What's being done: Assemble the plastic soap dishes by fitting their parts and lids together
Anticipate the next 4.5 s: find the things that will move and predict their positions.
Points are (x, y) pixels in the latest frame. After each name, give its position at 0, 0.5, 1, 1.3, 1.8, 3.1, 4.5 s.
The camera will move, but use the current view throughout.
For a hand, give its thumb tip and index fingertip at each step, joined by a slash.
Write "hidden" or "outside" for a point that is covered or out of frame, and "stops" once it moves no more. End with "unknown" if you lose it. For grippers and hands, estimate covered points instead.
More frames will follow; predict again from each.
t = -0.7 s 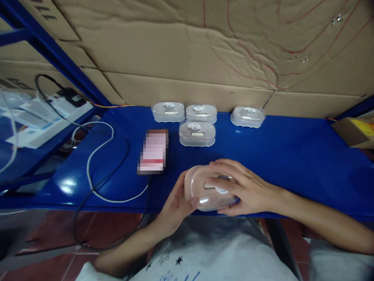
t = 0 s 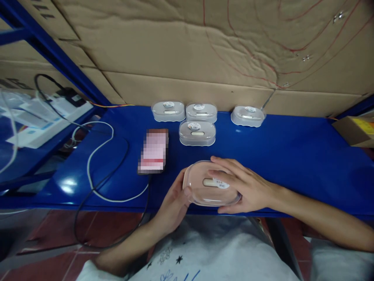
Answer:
clear plastic lid with sticker: (214, 183) (214, 182) (213, 180) (211, 180) (210, 176) (213, 178) (212, 180)
left hand: (190, 184)/(198, 168) (186, 177)/(196, 167) (183, 176)/(192, 166) (182, 173)/(192, 167) (182, 172)/(192, 166) (194, 189)/(194, 166) (196, 196)/(193, 168)
right hand: (220, 213)/(208, 174) (223, 218)/(210, 167) (225, 219)/(211, 167) (224, 214)/(210, 169) (223, 206)/(212, 164) (221, 204)/(213, 158) (220, 206)/(214, 164)

